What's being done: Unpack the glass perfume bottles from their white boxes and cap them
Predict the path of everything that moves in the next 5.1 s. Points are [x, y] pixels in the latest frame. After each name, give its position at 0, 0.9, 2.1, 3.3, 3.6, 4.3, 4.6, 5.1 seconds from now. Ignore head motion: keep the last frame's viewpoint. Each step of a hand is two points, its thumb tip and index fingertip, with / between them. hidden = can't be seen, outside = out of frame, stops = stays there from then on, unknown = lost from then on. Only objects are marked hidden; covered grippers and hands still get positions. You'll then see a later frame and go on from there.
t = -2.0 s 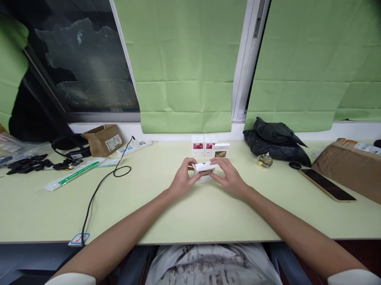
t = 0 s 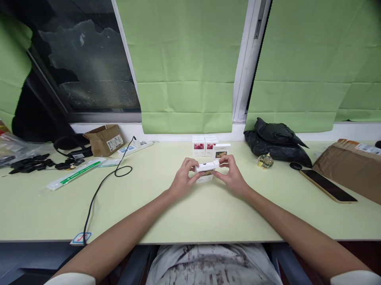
white perfume box with gold picture: [205, 172] [206, 172] [207, 176] stops
left hand: [201, 173]/[200, 168] [202, 175]/[201, 169] [211, 184]/[211, 165] [212, 193]/[208, 170] [213, 193]/[210, 171] [213, 192]/[210, 171] [212, 190]/[209, 170] [211, 187]/[214, 170]
right hand: [213, 171]/[220, 161] [219, 167]/[213, 166] [218, 169]/[211, 169] [214, 173]/[214, 170] [213, 176]/[214, 168] [212, 176]/[212, 169] [212, 174]/[213, 169] [212, 172]/[215, 165]

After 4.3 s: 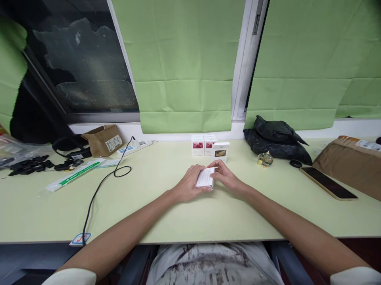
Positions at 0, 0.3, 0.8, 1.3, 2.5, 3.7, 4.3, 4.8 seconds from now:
white perfume box with gold picture: [206, 178] [205, 177] [206, 177] [207, 173] [205, 171] [201, 168] [183, 157] [183, 158]
left hand: [212, 191]/[209, 170] [211, 189]/[208, 169] [210, 186]/[212, 169] [204, 177]/[210, 166] [201, 169]/[199, 163] [202, 172]/[198, 165] [184, 161]/[179, 158] [184, 162]/[179, 158]
right hand: [211, 175]/[211, 168] [211, 173]/[212, 168] [211, 171]/[214, 164] [217, 165]/[217, 162] [213, 170]/[210, 162] [213, 170]/[214, 158] [214, 169]/[215, 159] [215, 169]/[215, 161]

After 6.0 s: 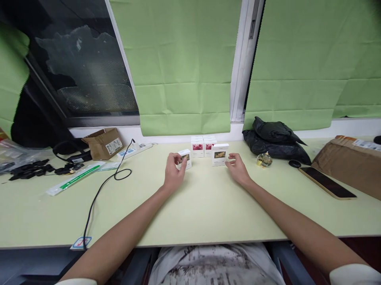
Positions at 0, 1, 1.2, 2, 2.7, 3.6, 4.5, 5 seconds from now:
white perfume box with gold picture: [220, 154] [216, 156] [211, 160] [203, 170] stops
round glass perfume bottle: [264, 160] [264, 160] [264, 160] [264, 160] [264, 160] hidden [263, 161] [246, 156]
left hand: [185, 159]/[181, 158] [196, 169]/[197, 166] [198, 171]/[196, 162] [203, 175]/[201, 166] stops
right hand: [226, 162]/[229, 155] [221, 162]/[222, 157] [217, 165]/[217, 159] [212, 174]/[208, 166] [212, 174]/[208, 165] [251, 157]/[255, 148] [246, 157]/[251, 150] [246, 157]/[247, 150]

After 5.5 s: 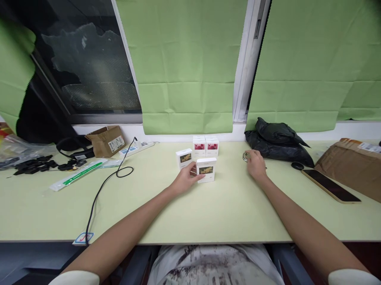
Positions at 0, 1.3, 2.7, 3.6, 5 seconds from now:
white perfume box with gold picture: [207, 169] [206, 170] [201, 164] stops
round glass perfume bottle: [246, 157] [222, 167] [220, 169] [212, 180] [211, 180]
left hand: [205, 175]/[203, 167] [205, 175]/[203, 166] [200, 169]/[192, 161] [211, 186]/[209, 177] [211, 186]/[209, 177]
right hand: [251, 159]/[245, 152] [225, 166]/[218, 163] [221, 171]/[220, 165] [222, 167]/[222, 175] [224, 166]/[218, 166]

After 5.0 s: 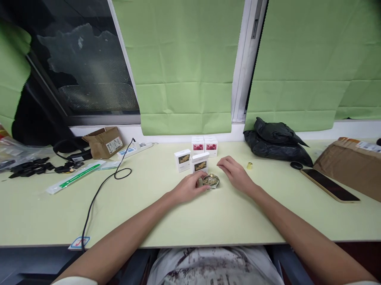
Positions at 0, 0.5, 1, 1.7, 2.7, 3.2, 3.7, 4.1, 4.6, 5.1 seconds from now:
right hand: [223, 166]/[217, 167] [215, 175]/[209, 174] [214, 177]/[210, 173] [214, 178]/[213, 178] [214, 177]/[215, 178] [214, 176]/[214, 179] [213, 176]/[212, 171] [213, 176]/[212, 173] stops

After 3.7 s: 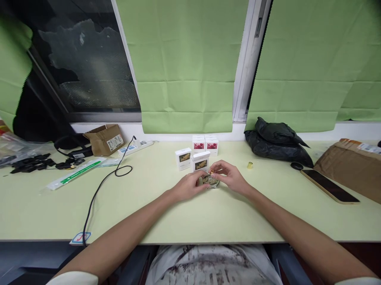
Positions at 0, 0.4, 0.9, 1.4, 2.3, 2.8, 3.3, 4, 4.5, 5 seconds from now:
translucent yellow bottle cap: [250, 165] [250, 165] [250, 165] [250, 165] [250, 165] [250, 165] [250, 165] hidden hidden [213, 170]
right hand: [213, 175]/[212, 170] [214, 175]/[212, 172] [215, 173]/[213, 173] [215, 173]/[213, 174] [213, 174]/[212, 172] [212, 175]/[212, 172] [210, 176]/[213, 173] [229, 161]/[228, 162] [237, 165]/[234, 164] [218, 172]/[210, 167]

